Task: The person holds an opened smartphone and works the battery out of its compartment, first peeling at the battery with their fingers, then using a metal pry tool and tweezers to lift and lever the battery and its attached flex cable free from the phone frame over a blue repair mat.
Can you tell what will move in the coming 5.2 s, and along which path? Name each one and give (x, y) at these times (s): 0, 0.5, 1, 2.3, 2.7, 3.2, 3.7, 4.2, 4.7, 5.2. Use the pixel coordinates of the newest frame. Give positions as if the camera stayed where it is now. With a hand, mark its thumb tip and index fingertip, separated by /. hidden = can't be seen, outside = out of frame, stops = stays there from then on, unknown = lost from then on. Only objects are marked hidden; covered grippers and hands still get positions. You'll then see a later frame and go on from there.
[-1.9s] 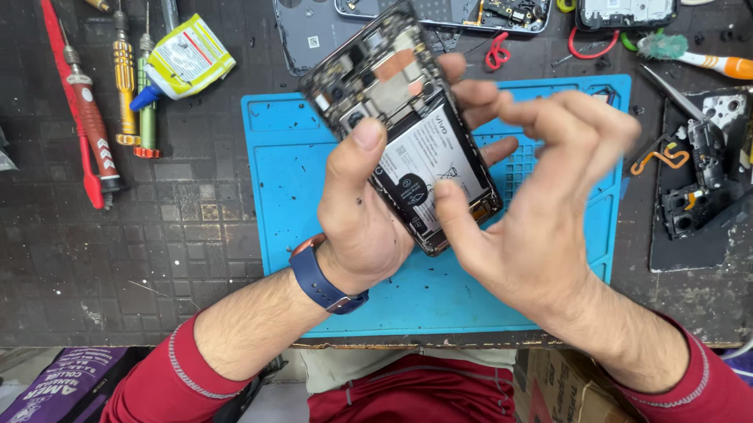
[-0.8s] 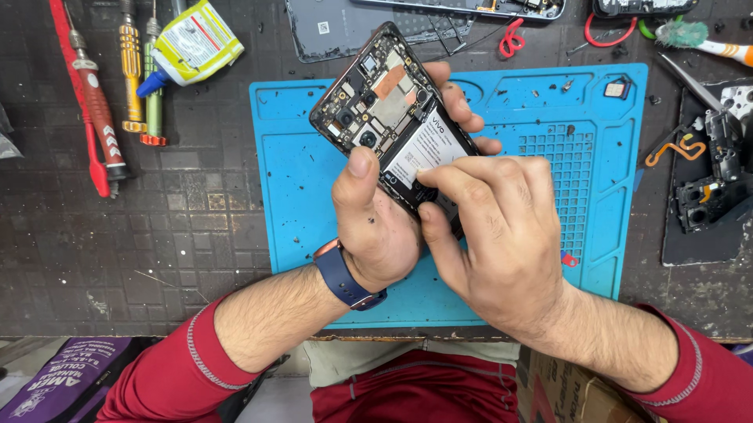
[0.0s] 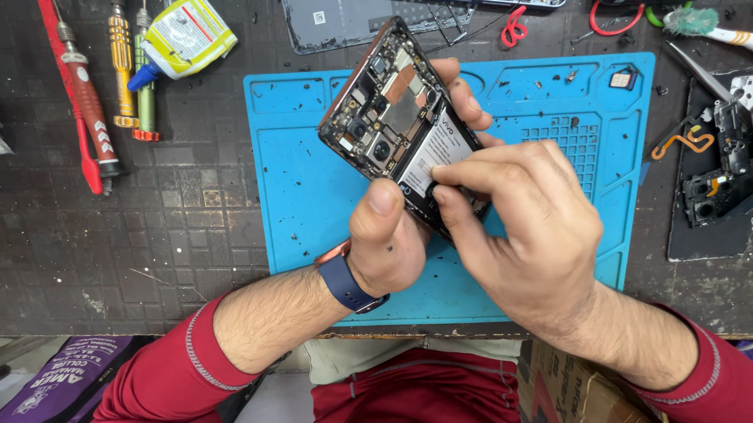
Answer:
opened smartphone: (407, 127) (414, 130) (401, 129) (413, 136) (393, 133) (387, 133) (380, 135) (385, 141) (403, 127) (416, 125)
phone battery: (435, 159) (448, 156) (435, 159) (446, 164) (433, 158) (432, 162) (420, 167) (424, 171) (435, 172) (439, 168)
left hand: (382, 189)/(443, 83) (408, 194)/(453, 87) (359, 170)/(425, 86) (387, 214)/(439, 80) (390, 164)/(413, 77) (397, 176)/(408, 83) (404, 191)/(391, 77) (426, 192)/(402, 92) (417, 197)/(442, 81) (402, 198)/(479, 89)
right hand: (439, 185)/(449, 170) (437, 206)/(448, 196) (437, 224)/(457, 185) (444, 214)/(451, 211) (430, 227)/(459, 179) (449, 221)/(464, 204) (448, 242)/(454, 202) (453, 241)/(459, 222) (418, 237)/(432, 236) (431, 219)/(452, 176)

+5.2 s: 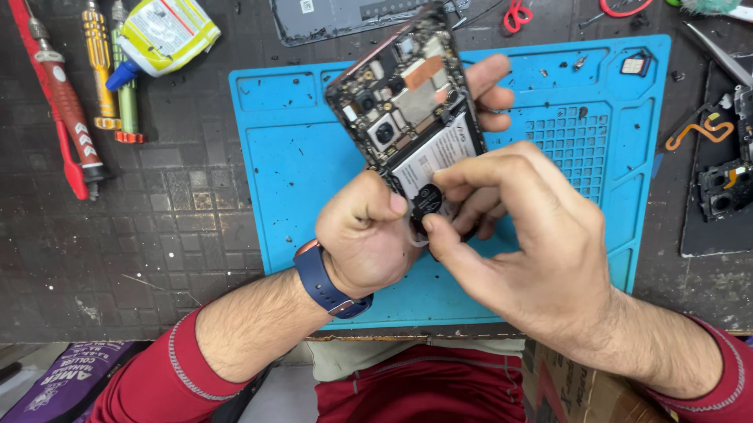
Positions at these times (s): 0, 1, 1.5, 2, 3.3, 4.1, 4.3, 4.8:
opened smartphone: (412, 122) (400, 149) (400, 141) (400, 144) (397, 141) (408, 146) (433, 153) (452, 161)
phone battery: (438, 168) (437, 182) (435, 177) (435, 180) (434, 172) (441, 180) (469, 180) (468, 190)
left hand: (397, 203)/(480, 80) (413, 233)/(450, 120) (414, 234)/(444, 101) (408, 239)/(444, 108) (404, 206)/(439, 81) (412, 179)/(463, 102) (443, 163)/(498, 115) (422, 133)/(513, 122)
right hand: (431, 221)/(452, 176) (430, 239)/(441, 202) (445, 221)/(451, 183) (445, 211)/(455, 189) (437, 243)/(454, 220) (429, 256)/(459, 232) (429, 263)/(452, 252) (431, 250)/(458, 257)

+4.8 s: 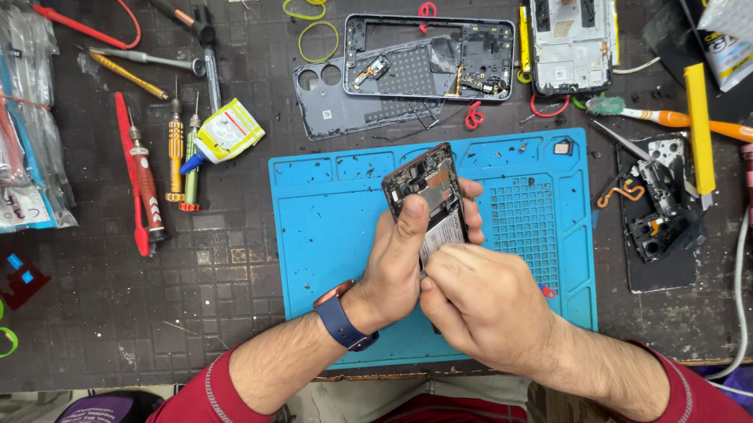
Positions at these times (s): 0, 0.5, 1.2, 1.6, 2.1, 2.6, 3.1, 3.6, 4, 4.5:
opened smartphone: (431, 217) (430, 227) (431, 230) (423, 230) (419, 231) (406, 224) (408, 227) (394, 220) (371, 203) (391, 213)
phone battery: (445, 237) (441, 242) (477, 280) (500, 256) (511, 243) (492, 221) (493, 219) (666, 232) (686, 229) (702, 226)
left hand: (408, 200)/(473, 191) (402, 205)/(473, 191) (370, 219)/(475, 197) (365, 209)/(458, 176) (372, 204)/(460, 196) (374, 204)/(444, 190) (396, 208)/(445, 187) (384, 223)/(429, 190) (341, 201)/(393, 174) (369, 200)/(435, 177)
right hand: (422, 284)/(442, 289) (428, 283)/(445, 290) (479, 286)/(502, 304) (547, 257)/(548, 281) (590, 221)/(554, 259) (507, 232)/(518, 208) (498, 225)/(480, 215) (701, 175)/(659, 196) outside/(716, 217) (717, 237)/(702, 238)

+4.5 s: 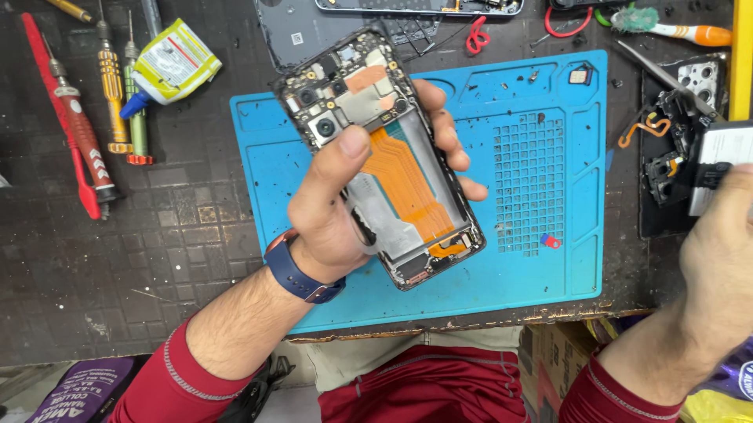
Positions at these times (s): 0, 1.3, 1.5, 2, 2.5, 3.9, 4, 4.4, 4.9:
opened smartphone: (379, 156) (394, 165) (389, 167) (391, 164) (372, 159) (373, 157) (372, 154) (375, 148) (394, 159)
phone battery: (725, 165) (670, 190) stops
clear plastic film: hidden (412, 208) (410, 206) (414, 197) (430, 191) (412, 202) (411, 202) (420, 209) (485, 168)
left hand: (350, 138)/(432, 109) (325, 168)/(448, 124) (330, 188)/(445, 121) (356, 191)/(436, 130) (311, 140)/(416, 124) (326, 195)/(421, 114) (328, 182)/(421, 111) (324, 156)/(425, 109) (389, 148)/(441, 122)
right hand: (741, 176)/(721, 178) (404, 259)/(443, 208) (390, 238)/(409, 199) (405, 213)/(409, 203) (460, 185)/(455, 188) (418, 238)/(424, 224) (420, 233)/(426, 226) (468, 221)/(451, 219) (537, 171)/(520, 172)

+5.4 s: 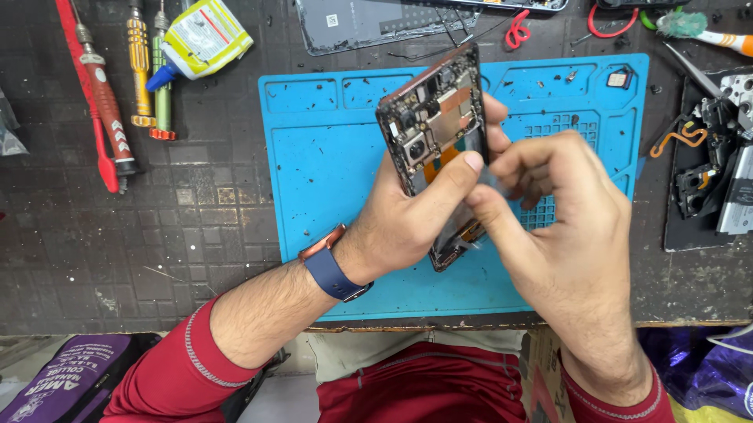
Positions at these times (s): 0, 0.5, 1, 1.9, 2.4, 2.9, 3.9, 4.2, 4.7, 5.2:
opened smartphone: (438, 153) (406, 144) (417, 154) (418, 150) (420, 157) (445, 180) (457, 175) (457, 176) (468, 184) (477, 196)
clear plastic film: (488, 194) (467, 194) (526, 218) (665, 145) (726, 113) hidden hidden hidden hidden hidden
left hand: (472, 161)/(485, 117) (434, 135)/(458, 106) (437, 147)/(465, 111) (432, 147)/(467, 99) (433, 156)/(475, 109) (426, 135)/(512, 135) (400, 107)/(523, 129) (393, 104)/(521, 127) (397, 114)/(514, 115) (438, 155)/(517, 161)
right hand: (467, 187)/(503, 162) (500, 188)/(499, 204) (584, 207)/(542, 206) outside outside outside (579, 123)/(602, 115) (568, 127)/(582, 125) (536, 142)/(555, 129) (478, 182)/(495, 171)

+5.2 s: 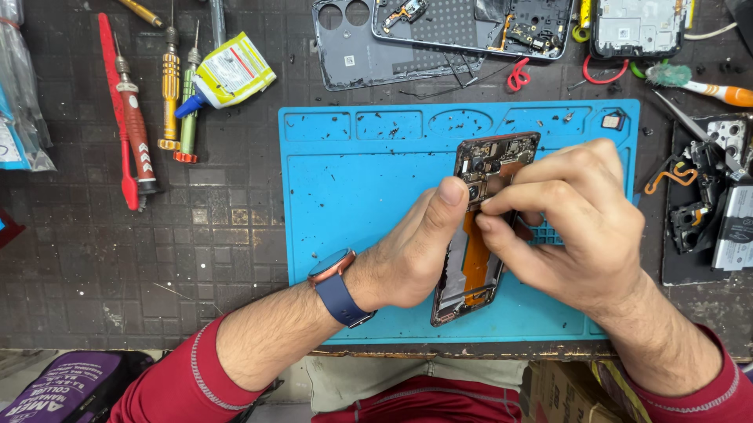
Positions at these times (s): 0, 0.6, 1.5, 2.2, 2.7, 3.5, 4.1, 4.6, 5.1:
left hand: (448, 187)/(520, 194) (461, 199)/(496, 231) (475, 204)/(523, 162) (469, 222)/(518, 165) (465, 207)/(522, 164) (433, 194)/(504, 204) (428, 188)/(499, 165) (428, 192)/(501, 166) (453, 180)/(475, 136)
right hand: (483, 212)/(499, 203) (487, 214)/(504, 205) (501, 207)/(520, 195) (497, 204)/(506, 189) (490, 206)/(504, 196) (494, 211)/(510, 199) (484, 211)/(495, 193) (486, 209)/(500, 191) (489, 199)/(499, 176)

